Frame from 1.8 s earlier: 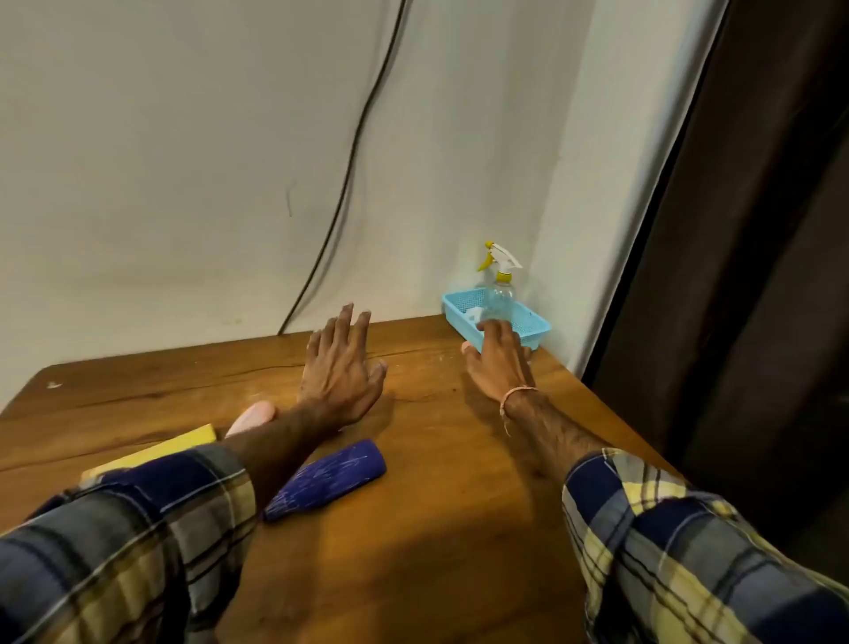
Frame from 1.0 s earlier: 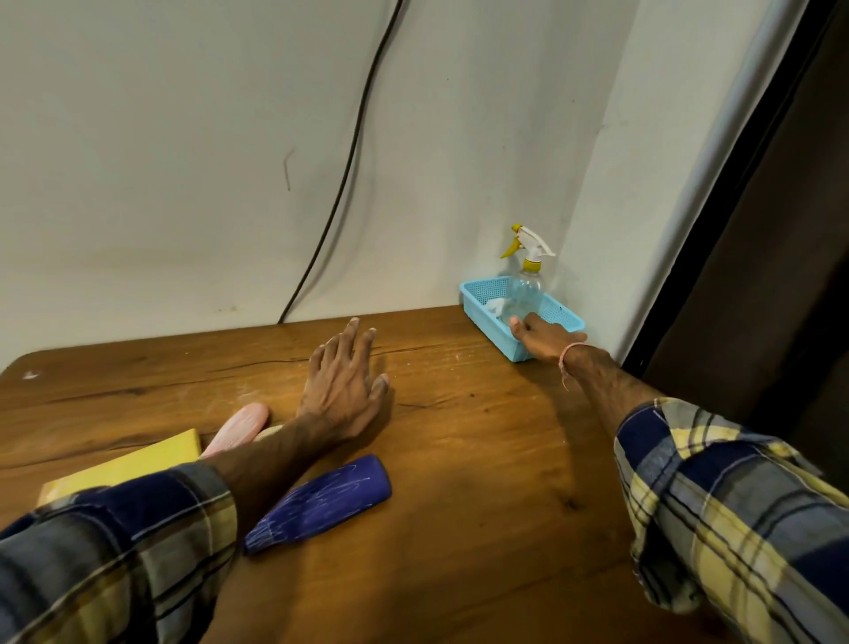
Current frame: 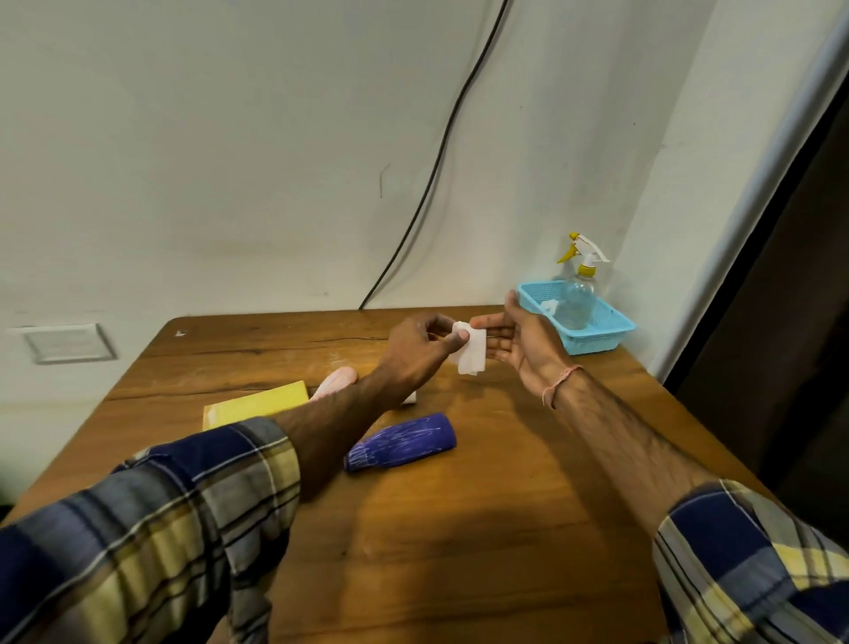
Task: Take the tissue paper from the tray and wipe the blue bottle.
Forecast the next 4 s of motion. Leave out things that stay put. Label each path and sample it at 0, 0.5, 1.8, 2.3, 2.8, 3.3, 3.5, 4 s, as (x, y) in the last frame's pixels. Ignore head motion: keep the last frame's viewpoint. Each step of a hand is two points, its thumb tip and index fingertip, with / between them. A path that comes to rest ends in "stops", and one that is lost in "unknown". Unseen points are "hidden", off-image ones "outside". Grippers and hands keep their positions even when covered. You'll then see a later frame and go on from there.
white tissue paper: (471, 349) (407, 377) (471, 435) (453, 455) (417, 466) (441, 449) (417, 464) (426, 439)
blue bottle: (403, 442) (403, 442) (396, 447) (382, 457) (377, 459) stops
left hand: (466, 331)/(459, 327) (398, 364)/(396, 354) (369, 473)/(356, 438) (341, 487)/(332, 445) (338, 486)/(328, 445) stops
right hand: (507, 294)/(473, 328) (418, 365)/(423, 343) (464, 429)/(467, 417) (446, 460)/(444, 440) (428, 469)/(415, 447) (441, 454)/(432, 432) (432, 457)/(419, 438) (432, 442)/(424, 421)

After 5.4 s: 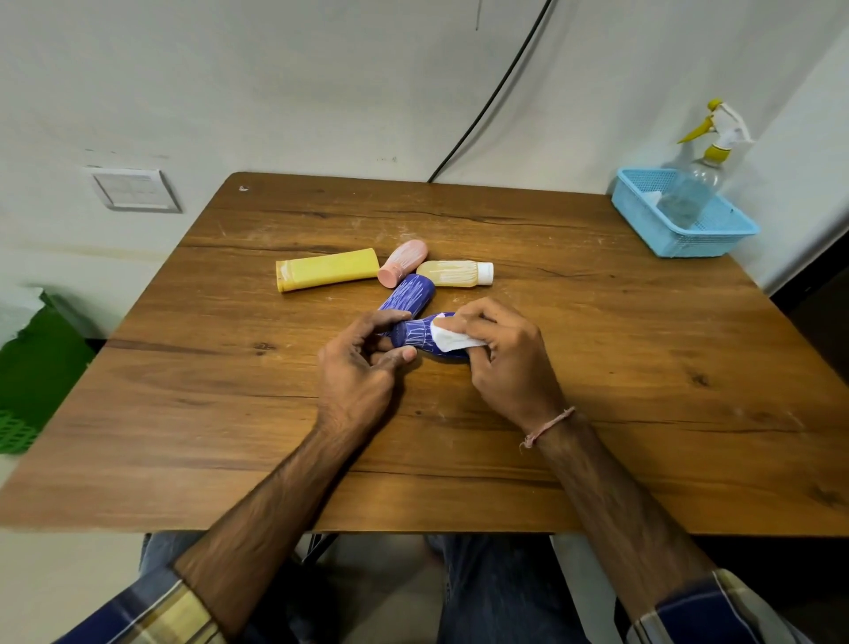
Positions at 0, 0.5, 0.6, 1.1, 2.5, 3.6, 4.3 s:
white tissue paper: (452, 337) (489, 338) (470, 342) (506, 342) (465, 344) (435, 360) (480, 335)
blue bottle: (435, 339) (452, 335) (446, 335) (453, 338) (443, 346) (490, 334) (456, 344)
left hand: (415, 356)/(407, 314) (415, 354)/(405, 315) (415, 354)/(405, 317) (417, 347)/(406, 314) (434, 364)/(413, 326) (436, 365)/(423, 326) (445, 371)/(434, 332)
right hand: (472, 338)/(445, 317) (509, 339)/(484, 316) (492, 343)/(465, 320) (527, 347)/(510, 322) (492, 344)/(468, 317) (467, 357)/(434, 334) (499, 333)/(476, 308)

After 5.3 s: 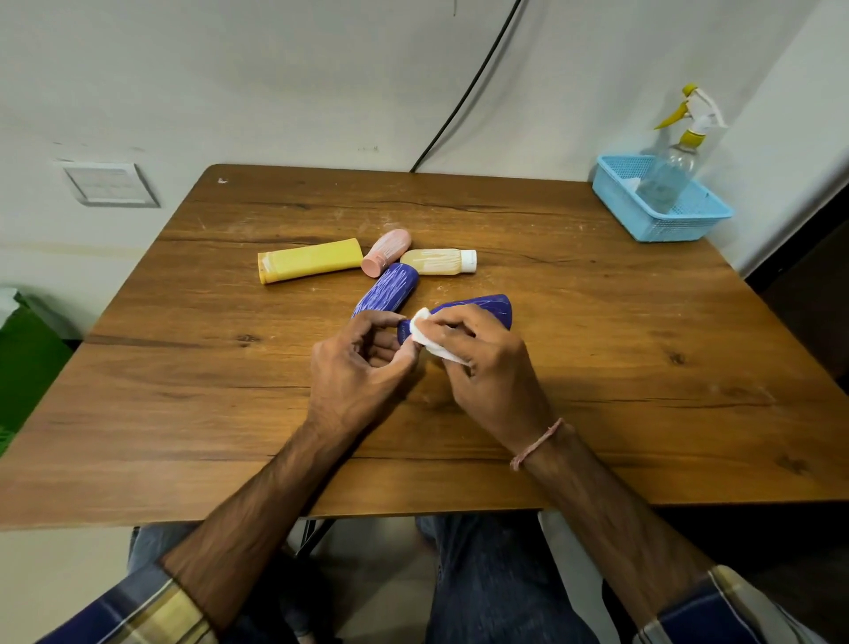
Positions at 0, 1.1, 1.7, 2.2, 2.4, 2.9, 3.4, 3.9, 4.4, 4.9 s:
white tissue paper: (432, 341) (463, 316) (473, 320) (479, 318) (427, 333) (442, 329) (441, 332) (509, 306) (438, 338) (465, 333)
blue bottle: (464, 311) (447, 330) (448, 323) (455, 321) (480, 308) (461, 321) (463, 313) (460, 325) (473, 321) (451, 339)
left hand: (417, 338)/(403, 320) (411, 336)/(399, 328) (412, 351)/(408, 319) (421, 354)/(412, 322) (421, 353)/(412, 324) (421, 351)/(411, 337) (424, 344)/(410, 350) (421, 347)/(409, 348) (418, 337)/(406, 359) (413, 334)/(405, 363)
right hand: (463, 341)/(436, 314) (486, 322)/(461, 297) (497, 327)/(476, 300) (495, 326)/(470, 301) (472, 331)/(440, 308) (469, 332)/(439, 310) (474, 333)/(444, 307) (531, 315)/(515, 285) (466, 349)/(443, 317) (492, 345)/(469, 315)

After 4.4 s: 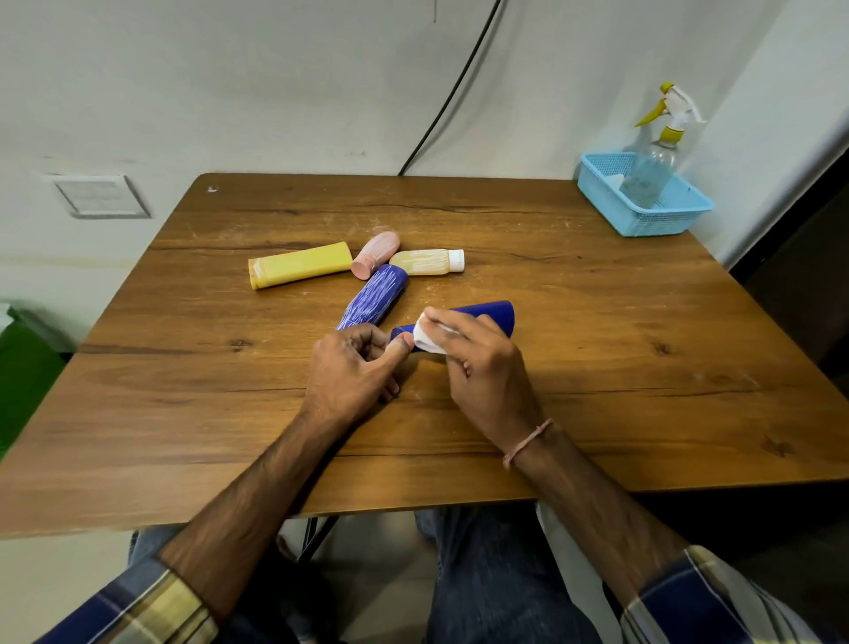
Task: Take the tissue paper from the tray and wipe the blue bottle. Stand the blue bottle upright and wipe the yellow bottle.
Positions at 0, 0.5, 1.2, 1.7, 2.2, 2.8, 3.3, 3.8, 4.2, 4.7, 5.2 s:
white tissue paper: (427, 336) (453, 331) (449, 357) (490, 332) (464, 324) (524, 316) (497, 312) (497, 311) (497, 310) (497, 310) (525, 313)
blue bottle: (462, 319) (440, 337) (455, 328) (449, 327) (442, 328) (473, 262) (482, 184) stops
small yellow bottle with white cap: (427, 262) (427, 262) (427, 262) (427, 262) (427, 262) (427, 262) (427, 262) (427, 262) (427, 262) (435, 251) (463, 343)
left hand: (408, 336)/(397, 358) (402, 333)/(395, 362) (403, 330)/(395, 362) (406, 336)/(396, 363) (405, 337)/(394, 356) (461, 220)/(454, 210) (476, 148)/(491, 136) (460, 164)/(495, 123) (469, 181)/(487, 104) (466, 285)/(458, 261) (434, 357)/(432, 348)
right hand: (455, 346)/(431, 316) (481, 341)/(457, 313) (478, 366)/(454, 335) (515, 344)/(499, 312) (490, 336)/(468, 308) (516, 316)/(517, 302) (493, 310)/(488, 297) (491, 309)/(486, 295) (492, 309)/(486, 296) (491, 309)/(489, 294) (516, 313)/(523, 298)

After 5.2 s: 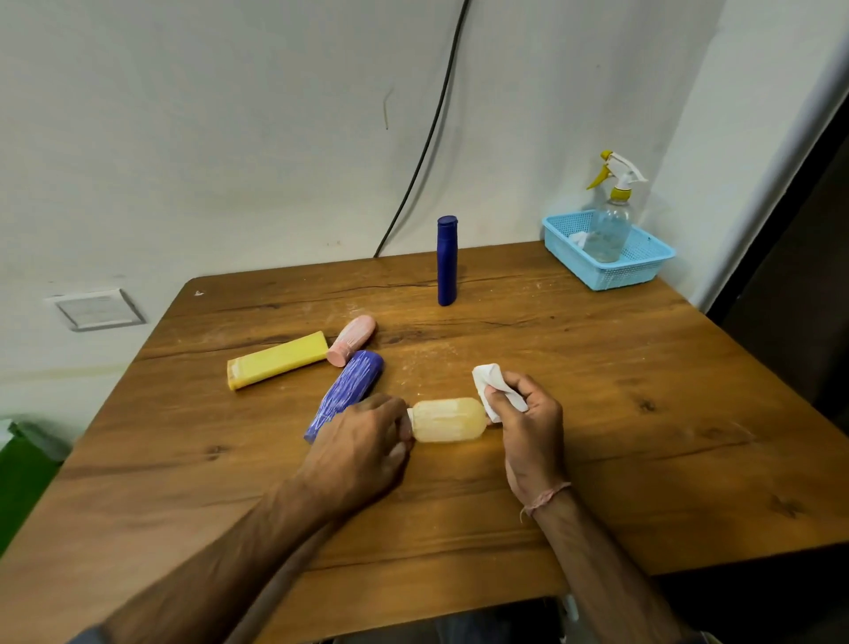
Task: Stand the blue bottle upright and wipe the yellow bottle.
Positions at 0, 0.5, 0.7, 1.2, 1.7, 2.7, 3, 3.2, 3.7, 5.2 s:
white tissue paper: (495, 389) (459, 423) (420, 433) (435, 420) (400, 443) (407, 454) (407, 452) (447, 434) (397, 455) (418, 423)
small yellow bottle with white cap: (446, 420) (427, 443) (417, 449) (427, 444) (419, 453) (413, 439) (414, 439) (428, 438) (419, 435) (420, 435)
left hand: (409, 445)/(405, 436) (397, 475)/(386, 436) (394, 477)/(382, 439) (393, 475)/(381, 439) (393, 477)/(379, 441) (395, 471)/(380, 435) (393, 475)/(383, 436) (391, 470)/(381, 432) (391, 465)/(382, 435) (391, 436)/(385, 463)
right hand: (487, 389)/(489, 374) (467, 425)/(457, 409) (441, 445)/(421, 422) (454, 428)/(428, 411) (431, 452)/(395, 437) (433, 463)/(407, 445) (432, 460)/(405, 440) (461, 441)/(437, 420) (426, 468)/(397, 447) (449, 426)/(419, 405)

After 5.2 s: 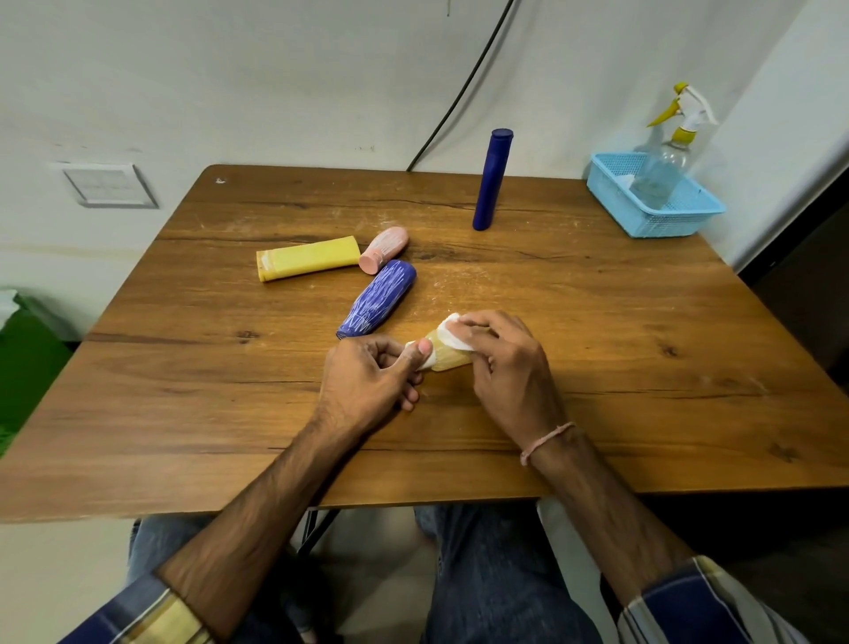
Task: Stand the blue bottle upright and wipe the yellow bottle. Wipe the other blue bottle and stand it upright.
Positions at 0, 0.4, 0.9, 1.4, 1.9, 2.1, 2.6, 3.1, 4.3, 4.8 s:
white tissue paper: (454, 333) (468, 331) (444, 344) (475, 351) (483, 350) (455, 353) (442, 355) (444, 345) (528, 339) (507, 331)
small yellow bottle with white cap: (444, 351) (447, 346) (439, 358) (448, 353) (447, 354) (443, 358) (437, 358) (440, 356) (489, 268) (491, 265)
left hand: (429, 341)/(417, 367) (436, 355)/(417, 355) (422, 333)/(412, 366) (420, 327)/(412, 370) (420, 368)/(403, 347) (424, 372)/(409, 348) (420, 366)/(412, 354) (422, 353)/(410, 361) (489, 290)/(469, 270) (368, 341)/(333, 329)
right hand: (484, 340)/(457, 316) (488, 338)/(460, 315) (471, 359)/(447, 334) (501, 364)/(477, 338) (504, 360)/(484, 338) (476, 361)/(455, 335) (468, 370)/(447, 345) (472, 355)/(446, 331) (534, 341)/(525, 313) (506, 330)/(506, 309)

